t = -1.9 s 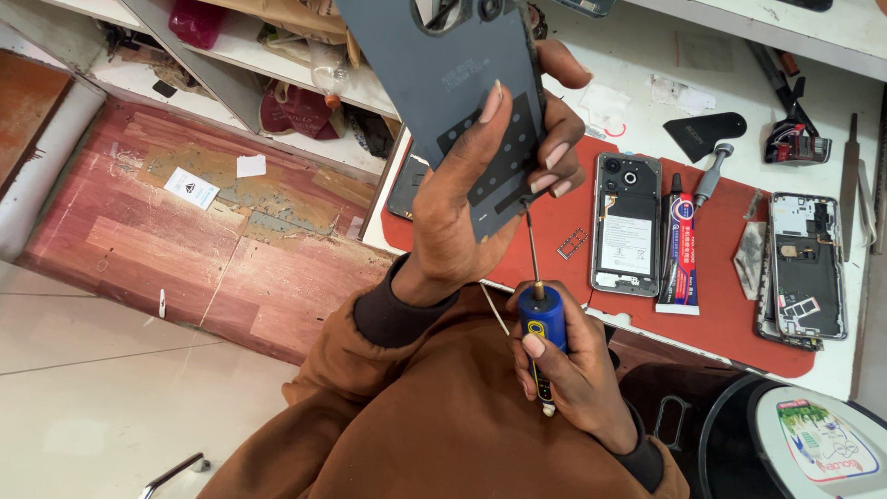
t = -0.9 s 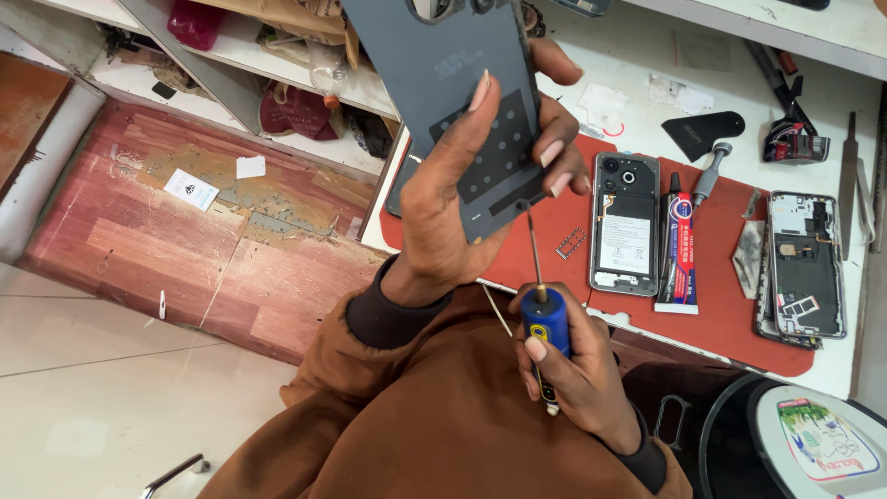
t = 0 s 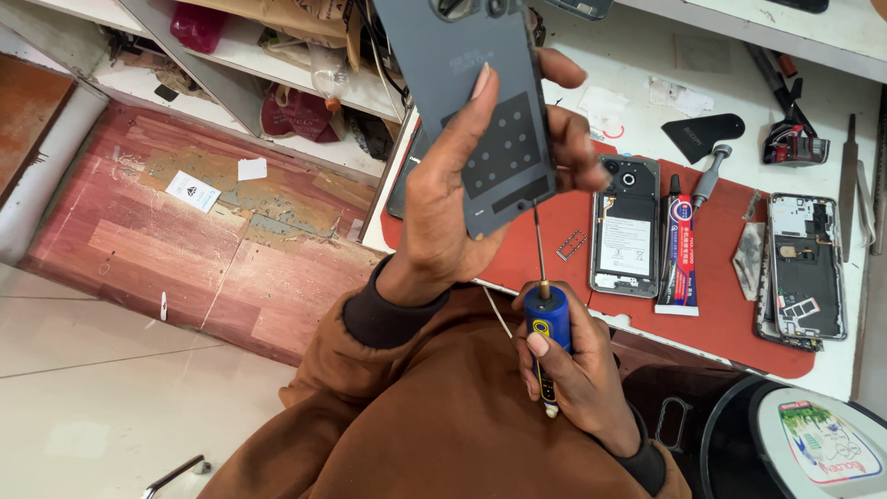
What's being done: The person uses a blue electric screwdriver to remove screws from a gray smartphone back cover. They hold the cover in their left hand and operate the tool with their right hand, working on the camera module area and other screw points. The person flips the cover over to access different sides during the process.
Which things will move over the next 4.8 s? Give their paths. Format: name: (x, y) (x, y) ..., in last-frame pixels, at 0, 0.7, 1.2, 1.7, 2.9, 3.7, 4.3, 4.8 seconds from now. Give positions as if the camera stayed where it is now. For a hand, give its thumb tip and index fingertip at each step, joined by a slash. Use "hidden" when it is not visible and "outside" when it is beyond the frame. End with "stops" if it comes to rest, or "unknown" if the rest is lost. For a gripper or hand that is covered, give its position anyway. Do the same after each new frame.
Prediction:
gray smartphone back cover: (471, 94) (470, 91) (475, 83) (507, 95) (511, 91) (477, 87) (507, 102) (472, 94)
left hand: (468, 78)/(559, 95) (468, 70)/(558, 89) (467, 65)/(556, 88) (503, 84)/(571, 132) (522, 91)/(565, 139) (499, 65)/(545, 111) (553, 155)/(565, 164) (558, 197)/(557, 158)
right hand: (530, 331)/(516, 308) (526, 332)/(516, 307) (538, 320)/(524, 298) (539, 317)/(528, 296) (533, 325)/(526, 300) (541, 317)/(533, 296) (536, 324)/(527, 295) (545, 325)/(535, 293)

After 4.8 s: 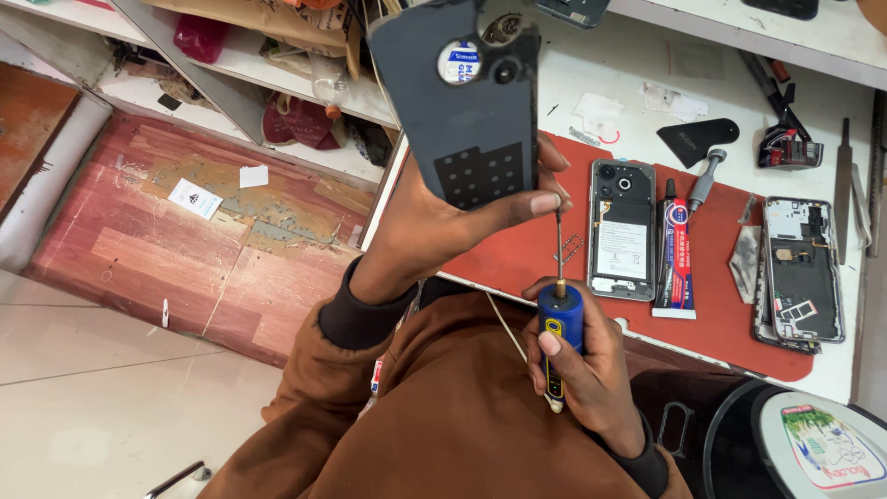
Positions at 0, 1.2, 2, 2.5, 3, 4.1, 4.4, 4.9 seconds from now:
gray smartphone back cover: (464, 105) (503, 96) (501, 108) (483, 108) (490, 112) (505, 116) (527, 125) (508, 139)
blue electric screwdriver: (559, 324) (548, 326) (542, 328) (566, 325) (538, 327) (543, 329) (535, 332) (551, 331)
left hand: (550, 204)/(548, 166) (536, 143)/(572, 139) (522, 163)/(543, 174) (506, 161)/(531, 171) (509, 162)/(528, 171) (524, 195)/(496, 192) (509, 203)/(490, 177) (503, 131)/(499, 86)
right hand: (541, 330)/(531, 298) (529, 333)/(516, 291) (525, 332)/(513, 310) (546, 329)/(537, 303) (516, 330)/(513, 309) (523, 335)/(521, 307) (516, 341)/(515, 315) (530, 341)/(527, 297)

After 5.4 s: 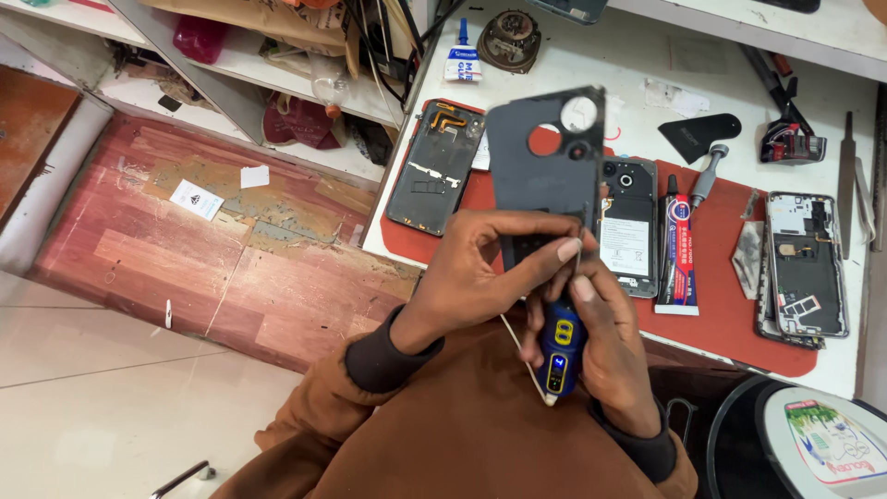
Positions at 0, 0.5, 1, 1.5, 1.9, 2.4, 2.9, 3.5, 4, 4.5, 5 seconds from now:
gray smartphone back cover: (543, 183) (524, 177) (519, 178) (605, 163) (390, 58) (613, 168) (607, 169) (647, 148) (588, 24) (728, 132) (823, 205)
blue electric screwdriver: (563, 337) (549, 328) (550, 336) (593, 345) (540, 390) (598, 350) (572, 335) (571, 333) (570, 330) (609, 304) (613, 285)
left hand: (569, 244)/(581, 232) (564, 231)/(582, 214) (566, 222)/(581, 200) (606, 236)/(635, 233) (465, 162)/(485, 136) (621, 240)/(642, 229) (621, 237)/(641, 204) (653, 235)/(673, 193) (712, 76)/(741, 8) outside/(868, 495) (796, 353)/(747, 339)
right hand: (583, 277)/(554, 290) (566, 271)/(533, 272) (564, 270)/(535, 277) (615, 272)/(598, 302) (520, 345)/(523, 365) (624, 283)/(598, 316) (607, 273)/(571, 266) (593, 284)/(586, 290) (610, 293)/(575, 301) (674, 240)/(642, 256) (677, 254)/(653, 228)

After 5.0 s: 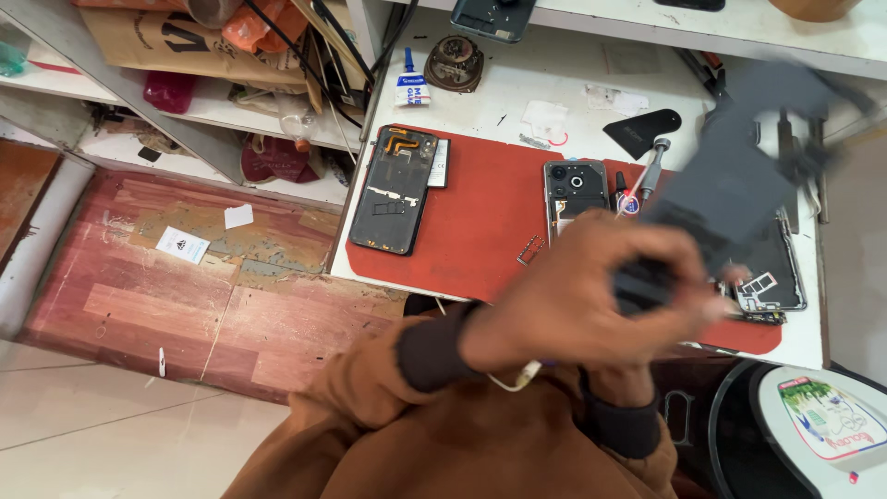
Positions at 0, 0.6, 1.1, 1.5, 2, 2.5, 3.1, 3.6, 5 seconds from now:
gray smartphone back cover: (721, 187) (761, 332) (458, 95) (456, 101) (464, 115) (466, 121) (484, 138) (489, 157) (455, 249)
blue electric screwdriver: (569, 281) (572, 259) (530, 315) (505, 321) (510, 320) (516, 314) (527, 301) (533, 295) (555, 313)
left hand: (713, 324)/(675, 316) (713, 399)/(744, 369) (451, 121)/(465, 50) (448, 136)/(472, 75) (453, 151)/(481, 93) (462, 162)/(494, 107) (478, 185)/(507, 130) (480, 198)/(503, 148) (466, 255)/(519, 173)
right hand: (628, 247)/(605, 225) (624, 230)/(612, 191) (510, 325)/(512, 239) (484, 333)/(477, 277) (488, 329)/(483, 278) (494, 319)/(492, 268) (507, 304)/(510, 252) (514, 299)/(526, 245) (530, 323)/(533, 269)

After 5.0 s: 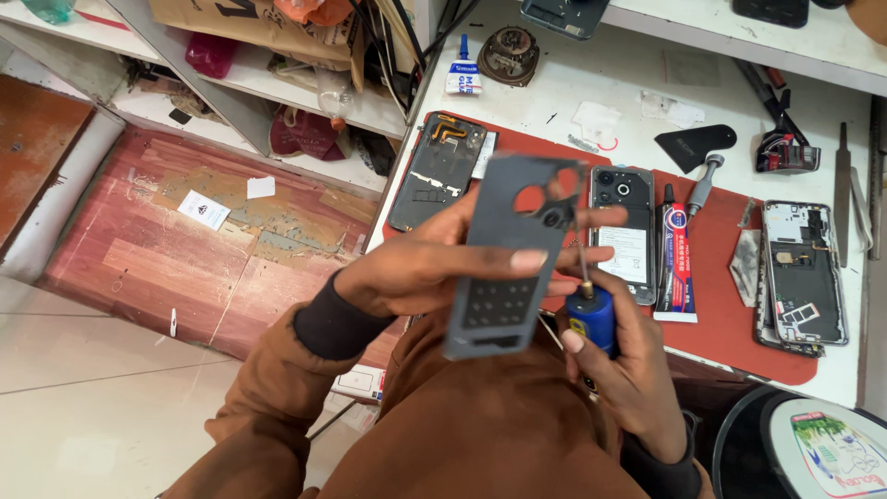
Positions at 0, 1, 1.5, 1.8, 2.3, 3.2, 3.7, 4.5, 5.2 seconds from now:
gray smartphone back cover: (510, 249) (545, 234) (546, 227) (559, 232) (579, 234) (494, 117) hidden hidden (520, 193)
blue electric screwdriver: (590, 322) (564, 336) (538, 363) hidden hidden (566, 340) (658, 296) (626, 266) (629, 289)
left hand: (526, 258)/(582, 175) (565, 256)/(601, 247) (572, 243)/(592, 229) (571, 249)/(588, 217) (600, 245)/(621, 212) (505, 130)/(524, 83) outside (707, 444)/(727, 398) (545, 178)/(534, 31)
right hand: (564, 329)/(570, 274) (595, 270)/(557, 286) (573, 275)/(555, 238) (563, 282)/(571, 235) (567, 294)/(559, 285) (603, 289)/(572, 307) (757, 232)/(699, 248) (699, 224)/(672, 193) (616, 286)/(634, 214)

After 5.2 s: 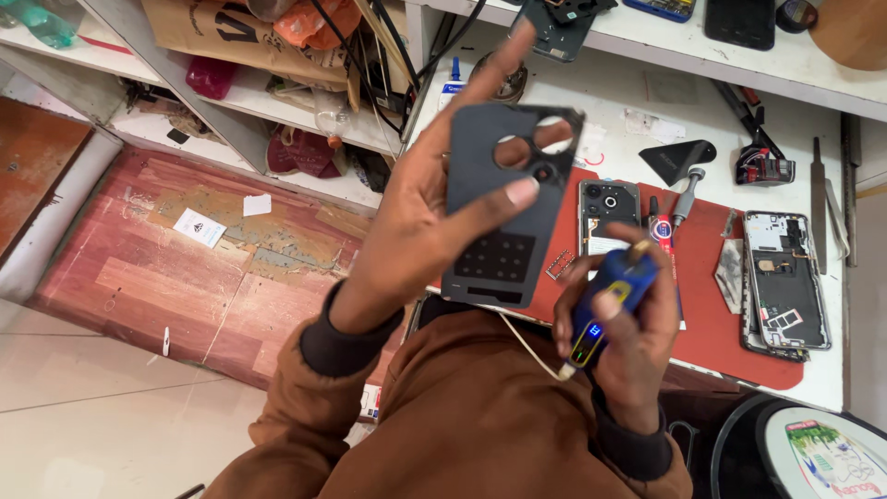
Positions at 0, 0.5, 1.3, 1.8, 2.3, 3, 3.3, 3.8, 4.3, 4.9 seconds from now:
gray smartphone back cover: (507, 201) (474, 221) (470, 221) (470, 219) (475, 219) (480, 222) (479, 222) (485, 222) (465, 221) (466, 221)
blue electric screwdriver: (614, 294) (540, 325) (538, 323) (539, 323) (544, 320) (545, 318) (545, 318) (549, 317) (558, 321) (543, 327)
left hand: (529, 187)/(517, 54) (502, 178)/(532, 156) (500, 176)/(523, 163) (500, 170)/(523, 160) (500, 166)/(527, 154) (504, 172)/(531, 162) (506, 179)/(528, 160) (510, 204)/(531, 166) (501, 198)/(522, 158) (501, 202)/(529, 173)
right hand: (602, 291)/(617, 222) (513, 331)/(524, 249) (516, 329)/(513, 266) (518, 326)/(513, 269) (523, 324)/(523, 262) (522, 321)/(524, 260) (521, 321)/(527, 256) (523, 320)/(530, 256) (529, 321)/(536, 260) (517, 332)/(515, 275)

